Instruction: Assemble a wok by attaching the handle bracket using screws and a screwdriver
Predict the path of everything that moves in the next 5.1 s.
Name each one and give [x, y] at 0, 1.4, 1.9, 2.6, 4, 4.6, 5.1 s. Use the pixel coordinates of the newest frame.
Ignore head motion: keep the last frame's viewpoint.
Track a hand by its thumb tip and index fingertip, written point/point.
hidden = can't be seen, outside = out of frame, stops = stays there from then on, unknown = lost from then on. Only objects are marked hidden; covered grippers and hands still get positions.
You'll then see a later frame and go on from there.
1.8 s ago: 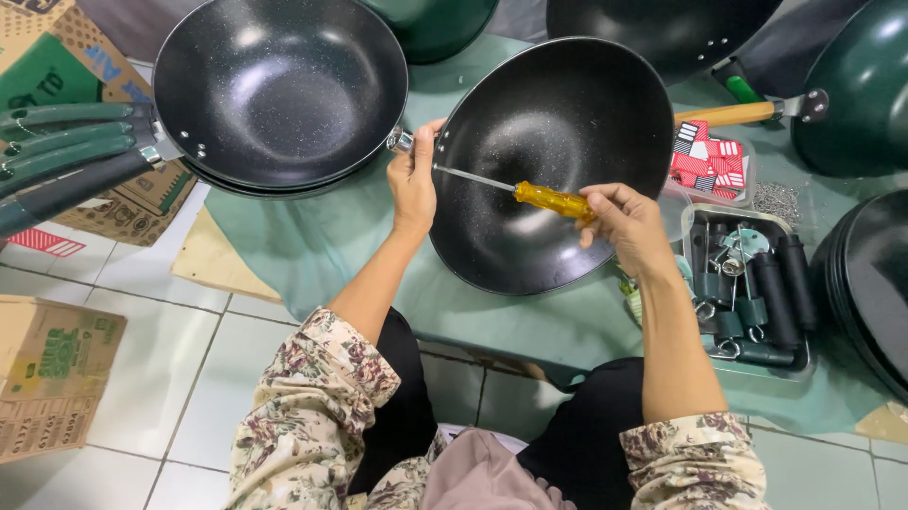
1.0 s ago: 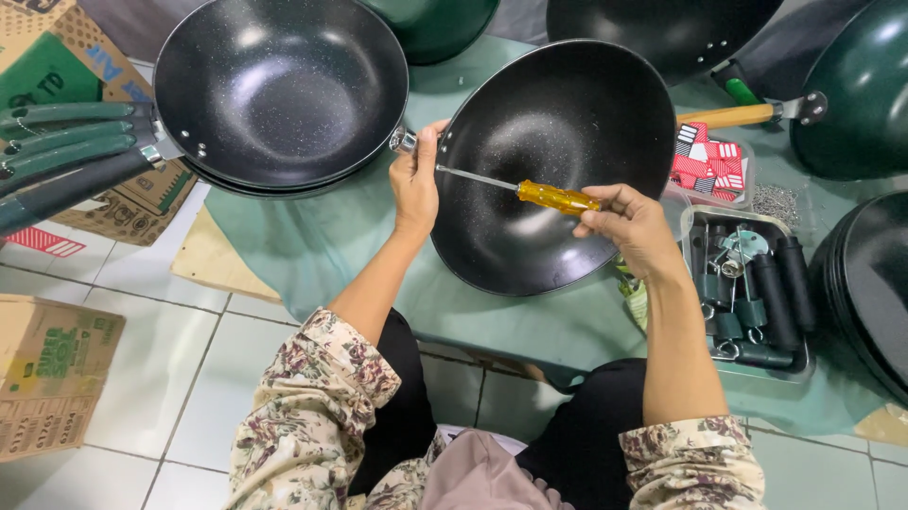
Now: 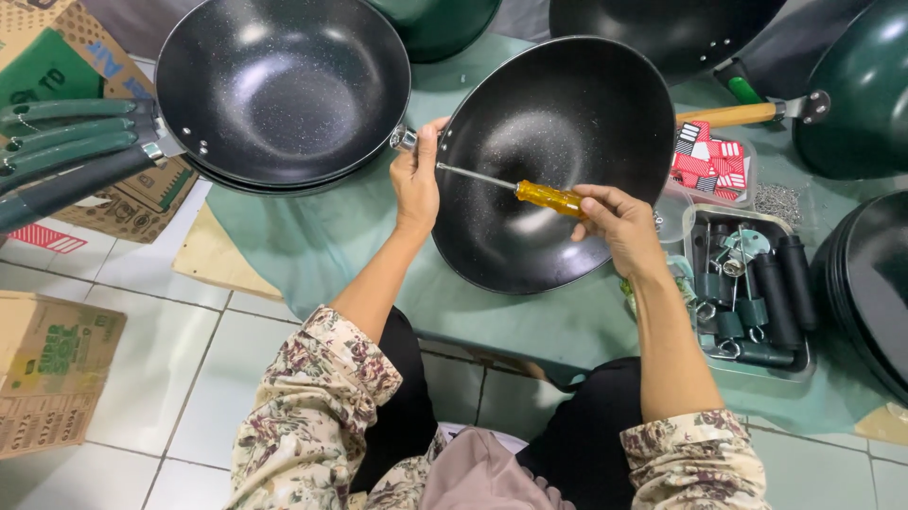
left hand: [428, 130]/[450, 119] [431, 134]/[452, 125] [433, 130]/[453, 122] [438, 134]/[459, 128] [442, 140]/[460, 135] stops

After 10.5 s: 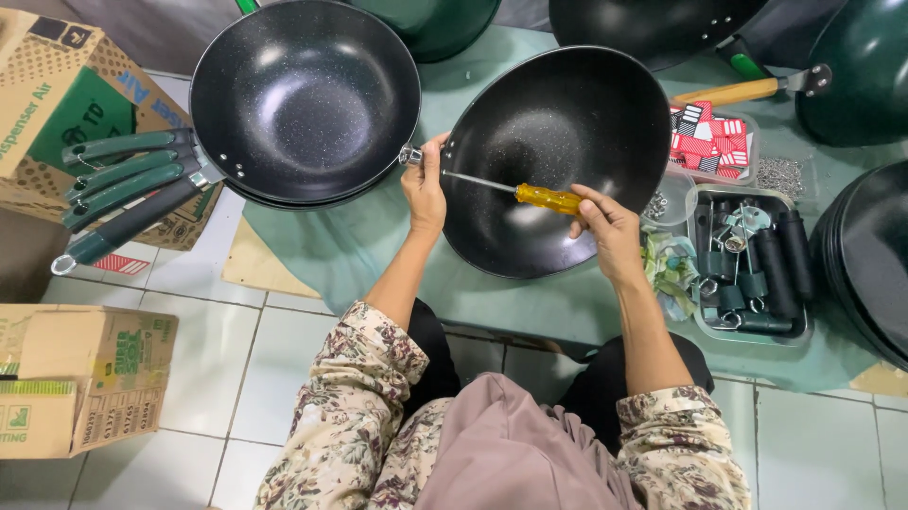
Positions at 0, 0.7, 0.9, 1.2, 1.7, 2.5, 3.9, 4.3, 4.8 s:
right hand: [583, 202]/[578, 183] [581, 201]/[575, 180] [581, 199]/[570, 184] [583, 197]/[570, 183] [576, 199]/[564, 188] [582, 197]/[579, 173] [588, 193]/[576, 182] [591, 189]/[574, 184] [585, 193]/[588, 166]

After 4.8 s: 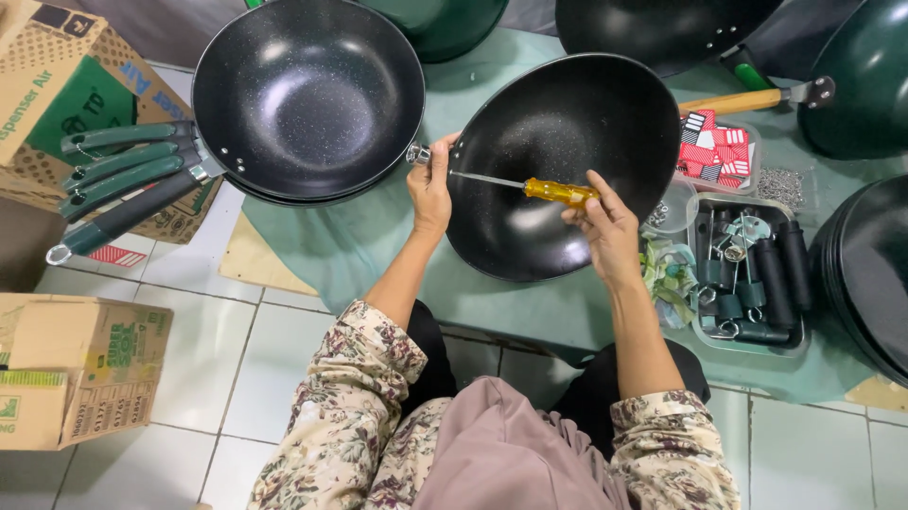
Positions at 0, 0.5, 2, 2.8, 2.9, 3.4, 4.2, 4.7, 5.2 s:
black wok with metal handle bracket: [563, 167] [562, 167] [536, 161] [535, 164] [535, 163] [544, 173] [573, 206] [553, 165] [540, 162]
yellow-handled screwdriver: [531, 187] [532, 191] [654, 245] [622, 255] [623, 252] [632, 251] [632, 251] [632, 251] hidden
left hand: [441, 146]/[460, 137] [441, 146]/[459, 136] [421, 139]/[437, 130] [424, 142]/[442, 134] [423, 143]/[440, 133] [443, 142]/[458, 134] [476, 130]/[481, 120] [458, 172]/[441, 139] [443, 174]/[433, 142]
right hand: [590, 198]/[594, 171] [594, 197]/[587, 187] [655, 263]/[662, 258] [610, 281]/[605, 269] [605, 281]/[612, 262] [575, 127]/[596, 70] [673, 143]/[688, 158] [646, 204]/[654, 192] [603, 229]/[637, 211]

